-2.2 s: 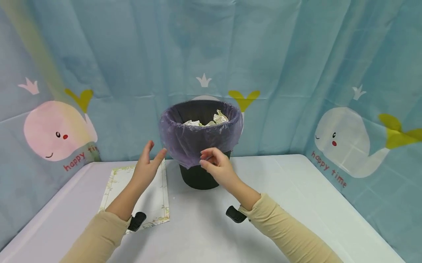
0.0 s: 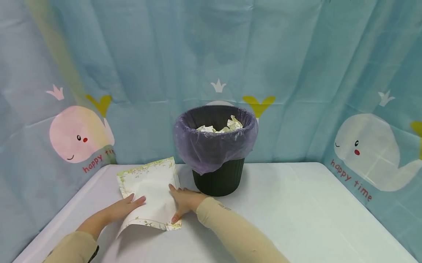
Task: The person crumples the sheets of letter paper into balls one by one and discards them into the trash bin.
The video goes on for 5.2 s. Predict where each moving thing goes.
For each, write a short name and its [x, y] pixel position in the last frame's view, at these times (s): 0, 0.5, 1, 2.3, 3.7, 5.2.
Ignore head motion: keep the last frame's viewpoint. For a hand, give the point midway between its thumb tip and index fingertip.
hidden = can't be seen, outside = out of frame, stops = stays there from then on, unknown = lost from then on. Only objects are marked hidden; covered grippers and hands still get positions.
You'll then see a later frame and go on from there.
floral-bordered letter paper sheet: [150, 196] [165, 200] [172, 206] [212, 198] [213, 209] [220, 200]
left hand: [133, 197] [156, 195] [166, 206] [185, 220] unknown
right hand: [164, 205] [160, 203] [165, 206] [217, 207] [231, 199] [221, 187]

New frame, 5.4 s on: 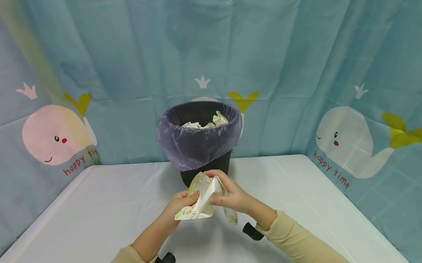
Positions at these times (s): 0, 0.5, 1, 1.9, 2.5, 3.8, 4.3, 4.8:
floral-bordered letter paper sheet: [205, 197] [208, 199] [204, 184] [214, 190] [208, 200] [216, 197] [216, 200] [217, 196]
left hand: [196, 194] [205, 197] [194, 189] [201, 190] [201, 183] [207, 194] [205, 196] [206, 193]
right hand: [201, 186] [206, 189] [222, 163] [219, 172] [201, 200] [211, 198] [206, 201] [208, 194]

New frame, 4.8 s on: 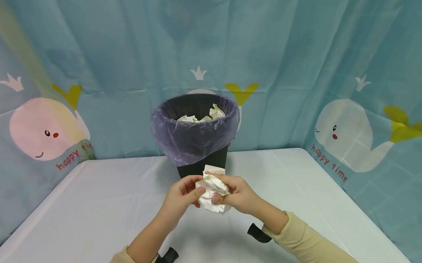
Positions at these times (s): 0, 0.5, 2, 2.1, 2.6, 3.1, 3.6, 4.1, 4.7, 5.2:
floral-bordered letter paper sheet: [213, 191] [213, 184] [214, 198] [215, 199] [212, 182] [215, 189] [219, 193] [208, 183] stops
left hand: [202, 188] [203, 189] [204, 193] [203, 195] [203, 186] [207, 197] [205, 189] stops
right hand: [203, 190] [209, 181] [213, 206] [212, 206] [208, 185] [204, 196] [205, 194] [209, 188] [202, 187] [201, 187]

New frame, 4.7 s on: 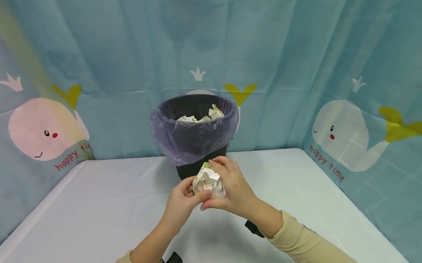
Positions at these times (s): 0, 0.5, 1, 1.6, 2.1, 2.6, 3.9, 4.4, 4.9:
floral-bordered letter paper sheet: [208, 182] [205, 181] [206, 186] [222, 173] [215, 182] [215, 189] [210, 186] [212, 185] [209, 187]
left hand: [203, 184] [201, 187] [200, 192] [210, 180] [210, 183] [207, 201] [200, 190] [206, 190] [202, 190]
right hand: [201, 186] [200, 186] [198, 192] [214, 178] [208, 186] [208, 193] [207, 186] [208, 189] [204, 196]

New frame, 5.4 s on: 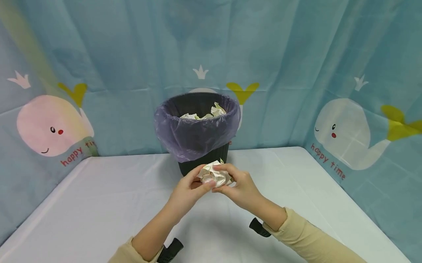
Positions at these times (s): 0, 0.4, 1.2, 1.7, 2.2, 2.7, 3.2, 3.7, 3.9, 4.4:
floral-bordered letter paper sheet: [214, 175] [212, 174] [210, 180] [210, 174] [210, 180] [210, 174] [211, 178] [207, 168] [210, 170] [210, 171]
left hand: [209, 176] [205, 177] [203, 178] [201, 177] [201, 178] [201, 175] [203, 180] [197, 173] [199, 175] [203, 175]
right hand: [208, 182] [208, 177] [203, 186] [205, 174] [204, 176] [202, 176] [201, 185] [202, 172] [202, 173] [205, 174]

